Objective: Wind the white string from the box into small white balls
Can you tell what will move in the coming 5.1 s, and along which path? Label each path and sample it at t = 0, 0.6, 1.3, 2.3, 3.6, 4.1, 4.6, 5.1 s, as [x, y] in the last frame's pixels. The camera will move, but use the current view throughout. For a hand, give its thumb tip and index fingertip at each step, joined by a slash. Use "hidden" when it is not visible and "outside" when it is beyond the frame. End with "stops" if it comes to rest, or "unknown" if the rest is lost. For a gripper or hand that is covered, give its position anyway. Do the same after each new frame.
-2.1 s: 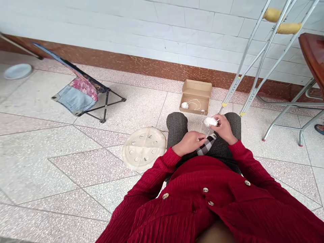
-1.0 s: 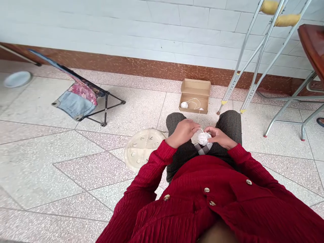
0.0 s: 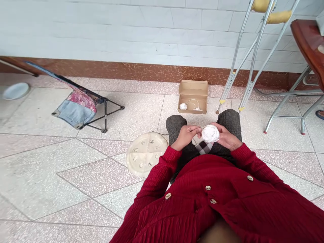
large white string ball: [210, 134] [205, 128] [212, 119] [213, 108] [208, 123] [204, 125] [212, 115] [199, 137]
loose white string: [201, 128] [197, 133] [207, 132] [208, 127] [200, 118] [198, 123] [205, 127] [198, 126]
left hand: [202, 130]/[199, 138] [200, 135]/[197, 141] [208, 138]/[207, 145] [206, 137]/[203, 147] [201, 122]/[198, 130] [198, 127]/[196, 134] [206, 130]/[204, 139] [197, 125]/[194, 132]
right hand: [215, 137]/[209, 129] [205, 133]/[204, 124] [214, 123]/[214, 116] [212, 116]/[216, 108] [210, 128]/[208, 118] [204, 130]/[204, 121] [214, 118]/[213, 113] [204, 141]/[200, 133]

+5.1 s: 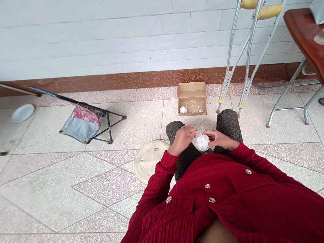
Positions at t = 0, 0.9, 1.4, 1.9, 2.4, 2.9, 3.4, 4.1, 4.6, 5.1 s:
large white string ball: [202, 142] [203, 144] [210, 114] [207, 131] [206, 121] [206, 132] [207, 135] [214, 112] [205, 135] [212, 116]
loose white string: [199, 132] [199, 132] [207, 129] [199, 124] [203, 132] [198, 124] [202, 128] [210, 133] [199, 128] [207, 131]
left hand: [198, 131]/[197, 138] [199, 131]/[199, 135] [207, 139]/[204, 147] [199, 125]/[198, 133] [204, 136]/[202, 142] [199, 126]/[199, 132] [204, 134]/[204, 139] [210, 141]/[207, 149] [199, 128]/[198, 135] [208, 140]/[205, 149]
right hand: [207, 146]/[202, 138] [206, 148]/[200, 139] [210, 118]/[211, 112] [210, 138]/[206, 124] [206, 127]/[206, 118] [210, 137]/[205, 125] [209, 138]/[205, 130] [212, 118]/[216, 109] [210, 141]/[206, 130] [212, 119]/[212, 110]

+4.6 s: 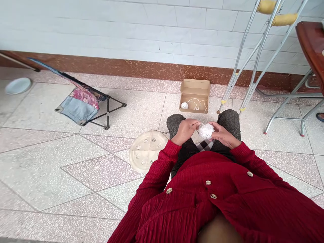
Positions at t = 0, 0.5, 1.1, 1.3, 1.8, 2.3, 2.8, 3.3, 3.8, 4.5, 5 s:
large white string ball: [206, 131] [215, 113] [205, 134] [208, 127] [212, 120] [212, 121] [205, 136] [211, 119] [207, 134] [204, 137] [211, 118]
loose white string: [200, 124] [208, 127] [201, 124] [199, 127] [205, 131] [204, 129] [201, 127] [206, 131] [202, 125] [201, 127] [206, 131]
left hand: [200, 123]/[198, 130] [207, 137]/[204, 145] [200, 124]/[197, 130] [201, 128]/[200, 136] [205, 133]/[202, 140] [205, 132]/[203, 140] [201, 127]/[201, 133] [205, 135]/[202, 141] [202, 125]/[199, 132] [200, 125]/[198, 132] [205, 136]/[202, 143]
right hand: [209, 137]/[206, 127] [215, 116]/[215, 107] [209, 134]/[204, 129] [211, 127]/[207, 124] [211, 125]/[211, 116] [215, 124]/[213, 116] [210, 140]/[205, 131] [210, 125]/[212, 115] [212, 138]/[207, 129] [208, 141]/[204, 131] [210, 123]/[211, 115]

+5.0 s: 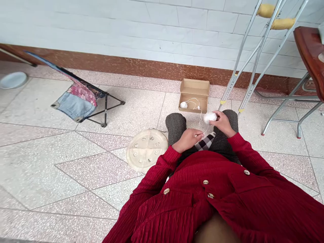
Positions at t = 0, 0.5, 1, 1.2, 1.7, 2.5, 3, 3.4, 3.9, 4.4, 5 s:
large white string ball: [210, 117] [206, 127] [206, 120] [201, 136] [210, 118] [211, 114] [204, 130] [211, 116] [209, 126] [210, 118] [211, 119]
loose white string: [205, 130] [197, 120] [201, 128] [199, 127] [205, 129] [205, 127] [199, 118] [205, 128] [200, 123] [204, 129] [201, 127]
left hand: [204, 134]/[200, 141] [201, 125]/[201, 131] [201, 131]/[200, 135] [200, 126]/[198, 131] [205, 132]/[203, 138] [203, 130]/[201, 136] [202, 121]/[202, 124] [204, 131]/[201, 136] [203, 124]/[203, 130] [203, 131]/[200, 137] [202, 129]/[200, 136]
right hand: [209, 122]/[210, 114] [208, 132]/[205, 122] [205, 125]/[208, 117] [205, 139]/[202, 131] [209, 124]/[212, 115] [208, 119]/[213, 111] [209, 135]/[204, 127] [208, 121]/[212, 115] [213, 130]/[208, 123] [209, 123]/[212, 114] [213, 124]/[211, 115]

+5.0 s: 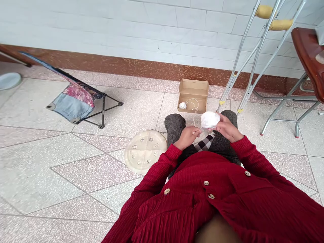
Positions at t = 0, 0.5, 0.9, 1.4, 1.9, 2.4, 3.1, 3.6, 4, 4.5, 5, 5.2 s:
large white string ball: [210, 120] [202, 135] [208, 123] [202, 133] [209, 112] [205, 133] [205, 129] [211, 123] [205, 130] [206, 121] [208, 120] [203, 127]
loose white string: [200, 128] [199, 126] [200, 131] [198, 124] [205, 126] [200, 124] [197, 122] [200, 130] [200, 128] [197, 130] [202, 126] [198, 118]
left hand: [202, 130]/[199, 137] [201, 126]/[200, 129] [202, 132]/[201, 138] [201, 127]/[200, 131] [204, 134]/[201, 141] [200, 125]/[198, 131] [203, 131]/[201, 136] [202, 130]/[200, 137] [202, 130]/[200, 135] [200, 126]/[201, 132] [203, 127]/[202, 132] [200, 121]/[200, 124]
right hand: [212, 125]/[210, 116] [207, 139]/[204, 132] [212, 130]/[206, 117] [204, 137]/[200, 129] [209, 117]/[211, 111] [209, 140]/[203, 129] [205, 134]/[204, 126] [214, 126]/[209, 116] [206, 133]/[205, 126] [211, 125]/[206, 114] [205, 123]/[208, 116] [205, 129]/[203, 123]

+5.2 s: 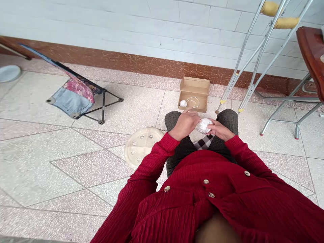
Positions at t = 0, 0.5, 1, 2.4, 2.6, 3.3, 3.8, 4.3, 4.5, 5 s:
large white string ball: [204, 126] [205, 117] [207, 123] [203, 133] [203, 134] [205, 109] [202, 98] stops
loose white string: [199, 116] [195, 127] [202, 126] [195, 132] [196, 135] [197, 110] [201, 115] [205, 126] [206, 129] [209, 118]
left hand: [201, 119]/[201, 123] [199, 121]/[200, 127] [203, 126]/[202, 132] [200, 131]/[203, 131] [200, 133]/[203, 133] [197, 108]/[199, 111] [203, 112]/[203, 117] [205, 131]/[205, 132] [205, 133]/[205, 134] [200, 120]/[207, 115]
right hand: [206, 127]/[203, 121] [210, 119]/[206, 113] [205, 127]/[207, 120] [205, 127]/[202, 129] [205, 127]/[202, 129] [209, 103]/[205, 107] [200, 107]/[202, 108] [203, 120]/[204, 122] [207, 122]/[206, 123] [208, 123]/[208, 125]

